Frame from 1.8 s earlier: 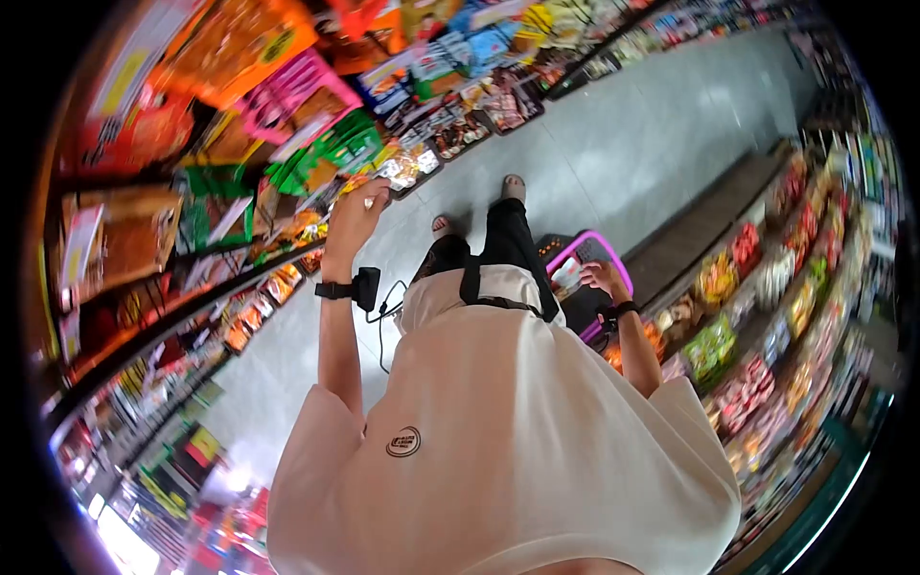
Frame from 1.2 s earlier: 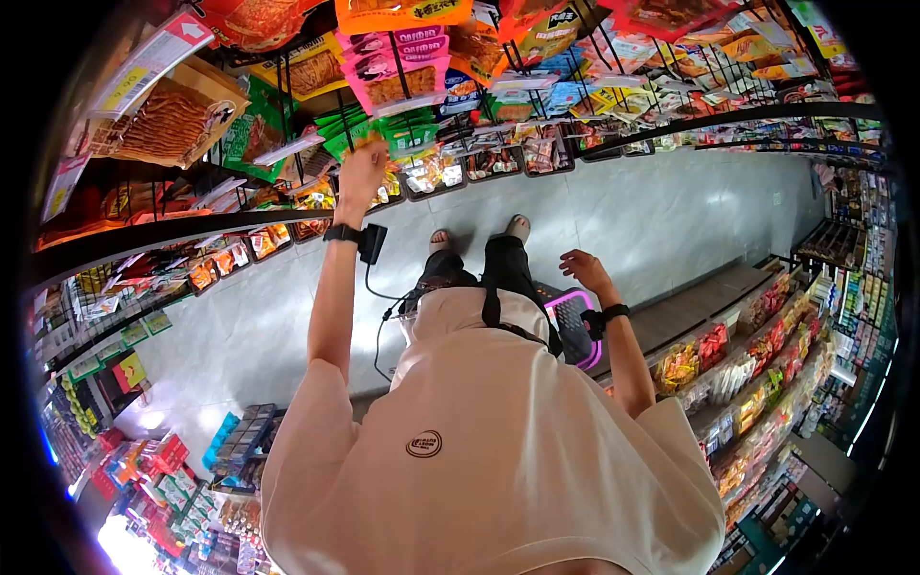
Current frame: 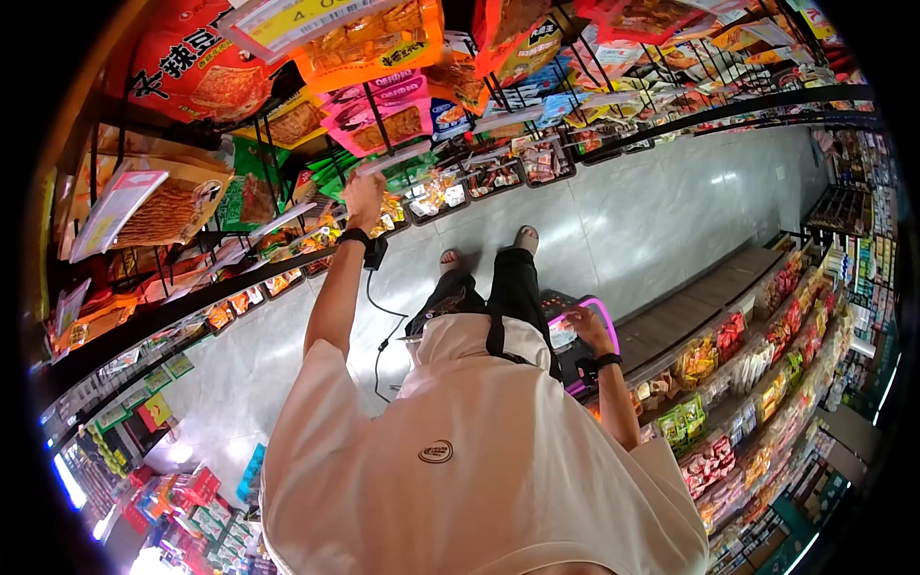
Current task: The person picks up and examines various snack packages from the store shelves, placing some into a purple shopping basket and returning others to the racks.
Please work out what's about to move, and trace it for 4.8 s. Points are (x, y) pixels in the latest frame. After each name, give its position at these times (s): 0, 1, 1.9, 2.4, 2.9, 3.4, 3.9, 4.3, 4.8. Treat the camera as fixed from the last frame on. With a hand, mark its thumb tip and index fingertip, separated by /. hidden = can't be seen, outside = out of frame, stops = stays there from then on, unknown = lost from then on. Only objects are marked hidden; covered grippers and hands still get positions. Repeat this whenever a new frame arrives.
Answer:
green snack pouch with white lettering: (359, 170) (462, 247) (524, 252) (628, 314) (566, 356) hidden hidden hidden hidden
white and green gluten snack packet: (507, 115) (507, 115) (507, 115) (507, 115) (507, 115) (507, 115) (507, 115) (511, 124) (531, 145)
left hand: (381, 180)/(377, 176) (449, 247)/(451, 238) (514, 275)/(516, 264) (552, 280)/(561, 257) (549, 267)/(553, 255) (574, 241)/(581, 231) (521, 271)/(523, 257) (524, 298)/(522, 286) (525, 281)/(526, 267)
right hand: (566, 313)/(563, 308) (549, 272)/(556, 246) (549, 295)/(549, 275) (635, 334)/(635, 326) (553, 390)/(542, 391) (598, 303)/(592, 303) (556, 167)/(554, 164) (527, 139)/(532, 120) (541, 147)/(534, 152)

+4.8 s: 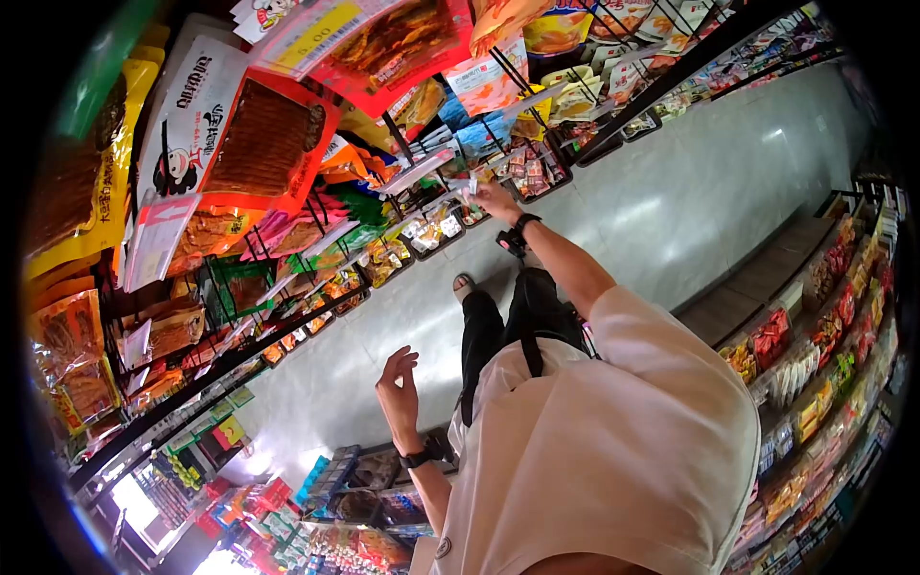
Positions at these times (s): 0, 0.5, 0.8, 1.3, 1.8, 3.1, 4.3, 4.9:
white and green gluten snack packet: (463, 187) (516, 243) (473, 273) (400, 294) (398, 301) (582, 363) hidden hidden
blue and clear jerky packet: (486, 132) (486, 132) (486, 132) (486, 132) (486, 132) (486, 132) (492, 130) (548, 195)
left hand: (405, 359)/(408, 344) (407, 328)/(406, 311) (436, 338)/(423, 293) (371, 381)/(369, 370) (362, 395)/(360, 381) (463, 343)/(471, 325) (432, 325)/(435, 310) (448, 286)/(452, 271)
right hand: (463, 191)/(467, 193) (529, 230)/(533, 226) (502, 268)/(484, 252) (405, 390)/(406, 371) (396, 413)/(395, 391) (563, 380)/(558, 378) (508, 127)/(511, 120) (570, 190)/(577, 186)

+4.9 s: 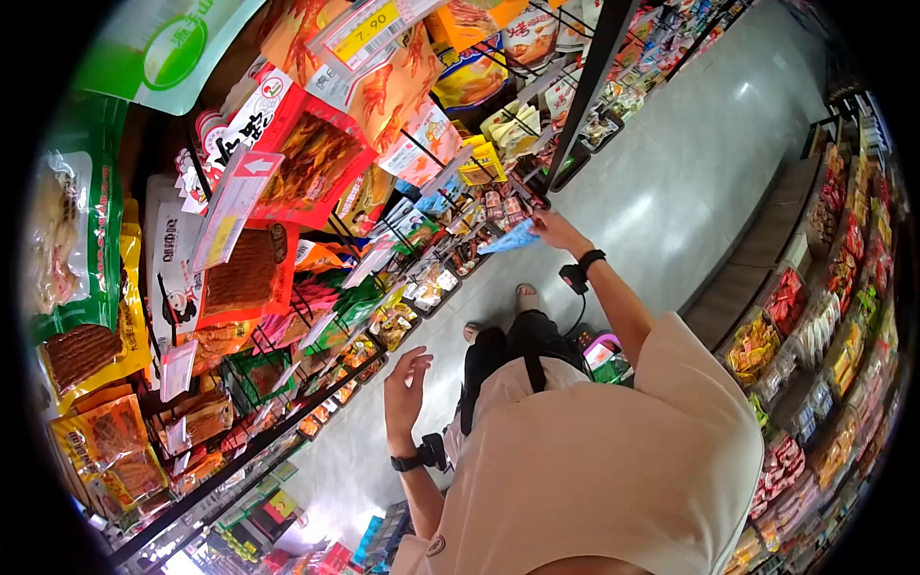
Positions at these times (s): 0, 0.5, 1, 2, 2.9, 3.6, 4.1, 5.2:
blue and clear jerky packet: (510, 237) (537, 371) (463, 398) (319, 422) (614, 393) (579, 398) hidden hidden
left hand: (423, 350)/(424, 336) (492, 328)/(480, 298) (469, 355)/(465, 342) (357, 403)/(359, 386) (386, 386)/(394, 367) (355, 399)/(361, 389) (321, 399)/(320, 389) (329, 481)/(325, 474)
right hand: (529, 226)/(536, 221) (539, 258)/(540, 256) (509, 355)/(510, 337) (400, 405)/(397, 380) (607, 410)/(617, 408) (548, 409)/(548, 410) (532, 312)/(529, 312) (331, 409)/(326, 404)

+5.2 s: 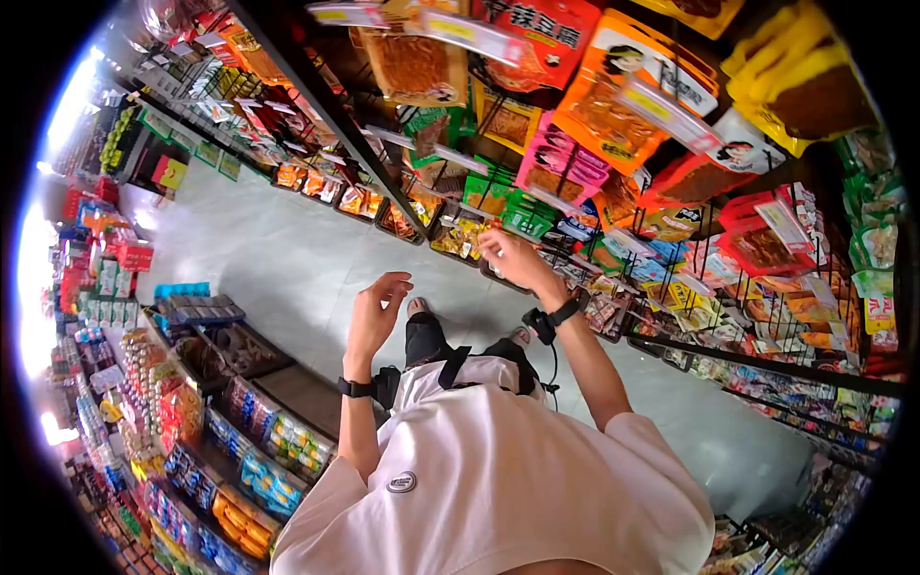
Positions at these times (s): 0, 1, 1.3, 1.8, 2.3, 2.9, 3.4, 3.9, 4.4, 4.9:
green snack packet with silver top: (434, 135) (434, 135) (434, 135) (434, 135) (430, 137) (433, 145) (409, 240) (432, 223) (485, 245) (469, 242)
left hand: (404, 284)/(408, 272) (305, 245)/(311, 237) (324, 248)/(329, 240) (415, 209)/(413, 184) (425, 145)/(411, 142) (418, 158)/(420, 150) (382, 206)/(394, 197) (390, 224)/(403, 207) (471, 285)/(471, 238) (458, 288)/(448, 235)
right hand: (484, 249)/(483, 239) (424, 126)/(453, 116) (447, 145)/(450, 147) (517, 352)/(520, 355) (494, 433)/(500, 432) (496, 417)/(499, 423) (519, 296)/(521, 294) (449, 260)/(464, 259) (484, 279)/(498, 280) (476, 283)/(486, 275)

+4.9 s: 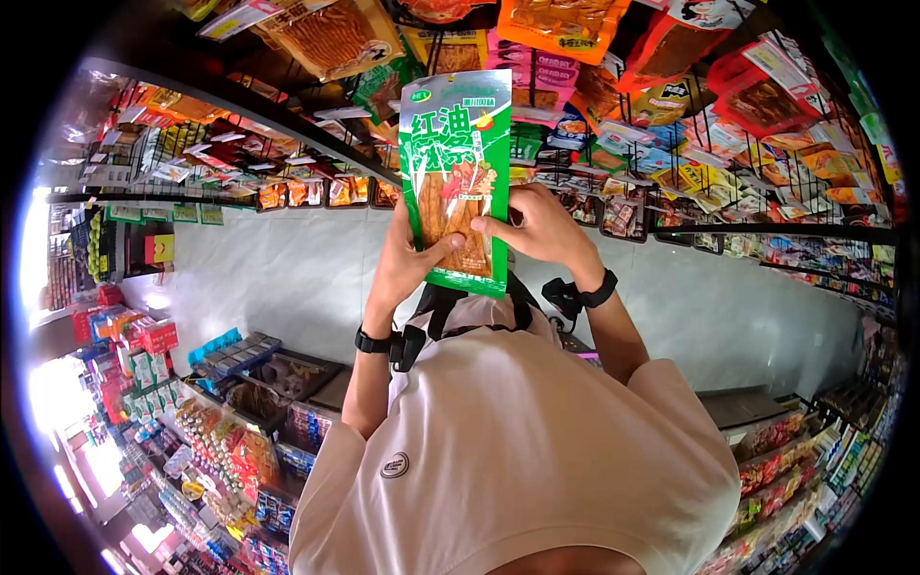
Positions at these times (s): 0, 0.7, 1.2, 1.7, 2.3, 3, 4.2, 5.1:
green snack packet with silver top: (457, 183) (392, 224) (405, 166) (390, 142) (379, 131) (364, 126) (375, 95) (375, 95)
left hand: (462, 233)/(433, 182) (369, 259)/(360, 217) (283, 256)/(279, 232) (257, 240)/(257, 225) (270, 216)/(269, 201) (273, 226)/(272, 211) (197, 253)/(192, 235) (257, 237)/(257, 227)
right hand: (479, 220)/(487, 209) (398, 184)/(406, 160) (395, 145)/(410, 140) (392, 113)/(399, 116) (373, 113)/(378, 105) (360, 105)/(365, 102) (472, 95)/(470, 92) (514, 138)/(517, 137)

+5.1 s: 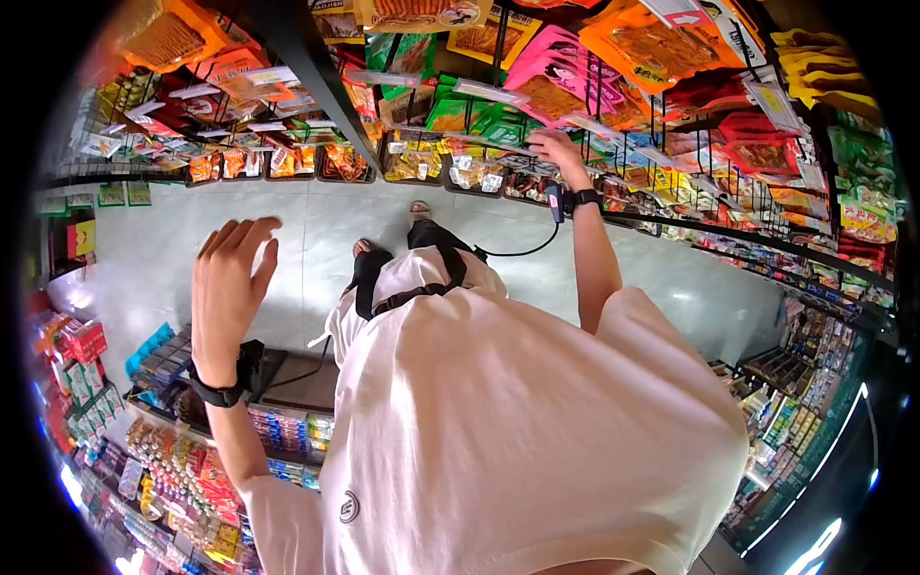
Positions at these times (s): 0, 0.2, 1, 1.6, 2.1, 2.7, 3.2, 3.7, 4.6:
bright green packet of yellow sticks: (456, 111) (456, 111) (463, 109) (476, 163) (364, 213) (249, 233) (258, 260) (372, 232) (601, 238)
left hand: (273, 245)/(273, 231) (248, 259)/(243, 261) (288, 245)/(294, 227) (314, 225)/(322, 208) (350, 236)/(339, 194) (254, 245)/(235, 213) (272, 282)/(262, 246) (349, 289)/(350, 266) (561, 288)/(555, 259)
right hand: (533, 132)/(530, 129) (502, 135)/(498, 134) (487, 128)/(483, 125) (499, 172)/(499, 150) (419, 170)/(411, 143) (304, 242)/(314, 234) (305, 276)/(315, 262) (424, 291)/(429, 259) (618, 292)/(619, 275)

